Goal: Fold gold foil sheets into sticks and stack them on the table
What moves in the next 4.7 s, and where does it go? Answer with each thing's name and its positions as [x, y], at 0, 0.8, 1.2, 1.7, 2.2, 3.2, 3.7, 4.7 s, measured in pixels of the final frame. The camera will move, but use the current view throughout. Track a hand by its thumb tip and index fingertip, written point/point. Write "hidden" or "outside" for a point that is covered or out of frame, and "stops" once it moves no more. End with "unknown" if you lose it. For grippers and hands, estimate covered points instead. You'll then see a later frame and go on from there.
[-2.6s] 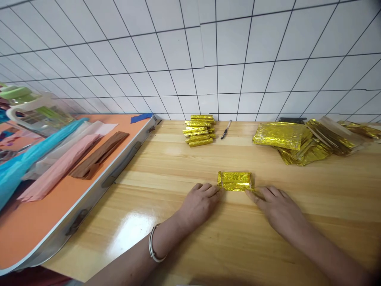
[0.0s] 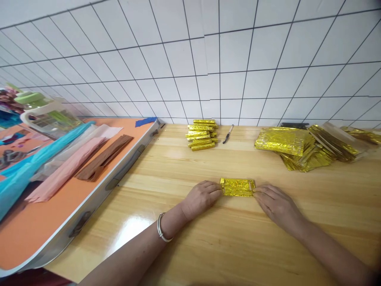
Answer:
left hand: [219, 196]/[225, 195] [220, 194]/[224, 194] [223, 198]/[225, 196] [221, 198]/[227, 195] [219, 198]/[228, 194] [222, 193]/[227, 187] [223, 192]/[227, 191] [221, 181]/[221, 179]
right hand: [261, 198]/[253, 196] [259, 192]/[255, 191] [260, 194]/[255, 194] [259, 196]/[255, 195] [260, 197]/[252, 194] [260, 193]/[255, 193] [261, 193]/[257, 195] [257, 180]/[257, 183]

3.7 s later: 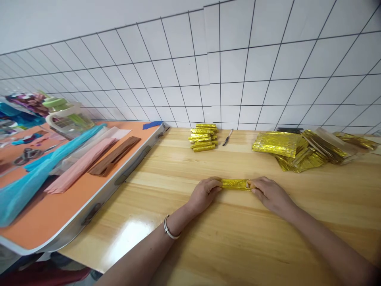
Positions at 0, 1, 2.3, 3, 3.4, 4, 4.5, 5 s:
folded gold foil sheet: [235, 184] [235, 182] [235, 182] [233, 183] [231, 178] stops
left hand: [221, 188]/[224, 187] [219, 179]/[219, 177] [220, 181]/[218, 180] [218, 182]/[219, 183] [217, 178]/[215, 177] stops
right hand: [255, 190]/[252, 192] [252, 178]/[253, 181] [250, 181]/[252, 180] [250, 181]/[252, 182] [251, 181]/[250, 178] [251, 178]/[248, 171] [251, 178]/[249, 176] [250, 179]/[249, 179]

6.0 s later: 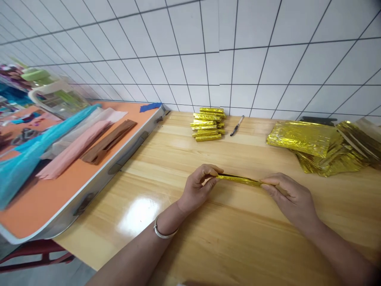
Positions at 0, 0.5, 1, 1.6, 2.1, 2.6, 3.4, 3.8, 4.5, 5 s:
folded gold foil sheet: [239, 180] [240, 179] [241, 180] [242, 181] [241, 181] [241, 181] [241, 189] [245, 189] stops
left hand: [219, 180]/[217, 177] [217, 184]/[222, 183] [220, 186]/[220, 187] [221, 182]/[215, 180] [219, 181]/[213, 177] [220, 181]/[214, 176] [221, 185]/[224, 187] [232, 192]/[233, 187] stops
right hand: [266, 187]/[262, 185] [266, 187]/[263, 184] [268, 187]/[265, 183] [270, 187]/[265, 181] [267, 188]/[263, 180] [268, 188]/[263, 185] [268, 199]/[260, 200] [267, 197]/[260, 197] [270, 201]/[248, 194] [265, 201]/[245, 192]

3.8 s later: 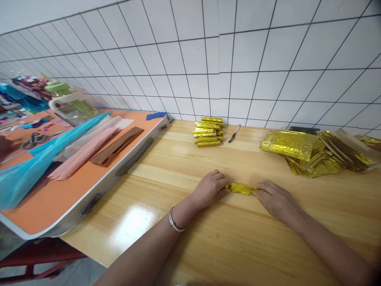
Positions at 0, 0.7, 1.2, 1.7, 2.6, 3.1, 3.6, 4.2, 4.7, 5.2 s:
left hand: [230, 190]/[231, 187] [231, 187]/[232, 187] [231, 188]/[231, 189] [226, 190]/[230, 190] [227, 190]/[229, 191] [220, 190]/[230, 187] [220, 187]/[224, 188] [219, 190]/[224, 191] [224, 194]/[224, 193] [238, 191]/[241, 190]
right hand: [261, 195]/[255, 195] [263, 199]/[244, 193] [259, 199]/[241, 191] [262, 201]/[243, 193] [260, 198]/[253, 195] [260, 198]/[253, 196] [260, 198]/[254, 197] [262, 199]/[254, 197] [261, 211]/[253, 198] [261, 213]/[254, 196]

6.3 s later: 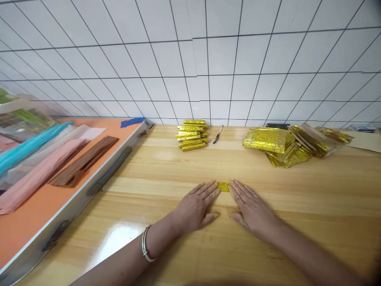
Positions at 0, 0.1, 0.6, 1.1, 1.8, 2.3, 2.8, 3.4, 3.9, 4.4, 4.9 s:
left hand: [218, 217]/[222, 190] [216, 216]/[220, 191] [217, 210]/[221, 189] [213, 206]/[218, 191] [215, 205]/[219, 190] [215, 199]/[219, 184] [215, 202]/[218, 186] [209, 200]/[216, 190] [208, 191]/[215, 186] [224, 187]/[224, 190] [220, 180]/[224, 180]
right hand: [232, 214]/[229, 188] [234, 212]/[230, 188] [238, 209]/[232, 191] [247, 213]/[240, 195] [223, 207]/[221, 185] [233, 205]/[230, 186] [232, 203]/[231, 184] [242, 208]/[234, 190] [243, 194]/[234, 186] [240, 191]/[236, 188] [242, 183]/[236, 183]

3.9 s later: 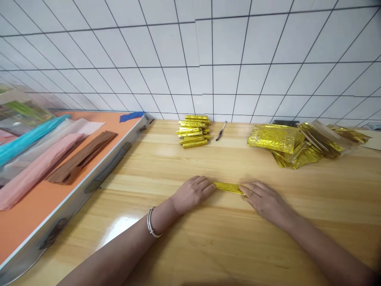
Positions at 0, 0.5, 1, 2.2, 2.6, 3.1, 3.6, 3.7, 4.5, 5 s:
folded gold foil sheet: [227, 188] [234, 191] [234, 185] [240, 168] [239, 168] [238, 167] [235, 169] [235, 169] [235, 176] [235, 179]
left hand: [210, 192]/[217, 187] [227, 189]/[227, 192] [223, 181]/[227, 181] [223, 170]/[221, 170] [222, 169]/[222, 169] [222, 167]/[224, 169] [221, 171]/[224, 171] [221, 173]/[224, 173] [220, 178]/[222, 178] [219, 183]/[222, 182]
right hand: [247, 197]/[238, 188] [244, 194]/[240, 190] [247, 185]/[240, 184] [254, 171]/[259, 165] [255, 171]/[257, 168] [255, 174]/[252, 174] [254, 175]/[250, 176] [253, 176]/[250, 177] [252, 183]/[253, 188] [255, 189]/[251, 188]

